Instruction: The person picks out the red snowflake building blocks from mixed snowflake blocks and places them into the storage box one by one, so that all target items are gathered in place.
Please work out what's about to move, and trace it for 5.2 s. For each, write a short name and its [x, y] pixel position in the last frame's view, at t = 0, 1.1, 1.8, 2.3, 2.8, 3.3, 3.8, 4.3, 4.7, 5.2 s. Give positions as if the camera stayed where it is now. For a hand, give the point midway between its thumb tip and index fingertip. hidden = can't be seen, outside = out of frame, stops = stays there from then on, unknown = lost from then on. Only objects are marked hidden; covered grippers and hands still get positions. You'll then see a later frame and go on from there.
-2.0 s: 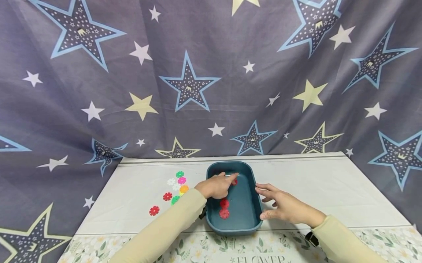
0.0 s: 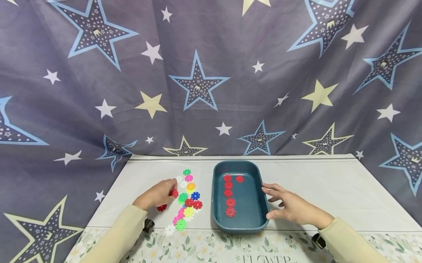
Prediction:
red snowflake block: [174, 194] [194, 179] [233, 187] [241, 198] [243, 199] [242, 188] stops
left hand: [172, 195] [192, 181] [230, 190] [238, 200] [240, 201] [235, 193] [229, 181] [196, 184] [184, 202] [186, 202]

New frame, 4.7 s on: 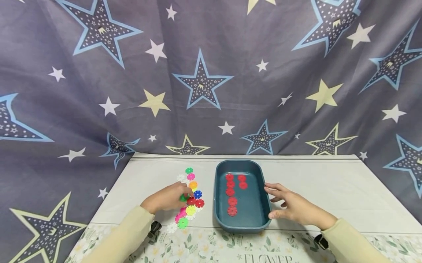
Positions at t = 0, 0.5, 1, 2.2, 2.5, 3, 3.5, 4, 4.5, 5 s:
red snowflake block: [191, 202] [192, 201] [190, 202] [229, 187] [240, 189] [243, 198] [244, 197] [244, 193] stops
left hand: [186, 201] [188, 200] [186, 202] [225, 185] [235, 189] [239, 197] [241, 191] [237, 184] [202, 191] [196, 203]

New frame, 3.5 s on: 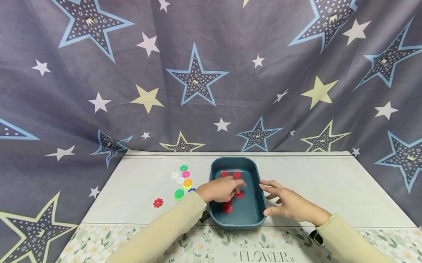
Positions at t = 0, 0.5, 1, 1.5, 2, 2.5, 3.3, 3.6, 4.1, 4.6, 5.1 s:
red snowflake block: [195, 201] [195, 201] [195, 201] [195, 200] [197, 201] [195, 194] [224, 186] [239, 190] [241, 204] [242, 203] [241, 198]
left hand: [237, 189] [232, 182] [197, 189] [190, 201] [191, 200] [190, 195] [219, 186] [232, 191] [235, 205] [238, 201] [236, 197]

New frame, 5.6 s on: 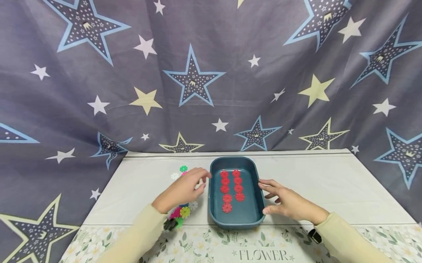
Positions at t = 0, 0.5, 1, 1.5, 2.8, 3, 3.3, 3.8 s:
red snowflake block: [158, 204] [158, 204] [159, 203] [159, 204] [160, 205] [167, 197] [187, 188] [222, 196]
left hand: [205, 181] [159, 200] [155, 205] [154, 207] [159, 205] [165, 198] [185, 189] [219, 196]

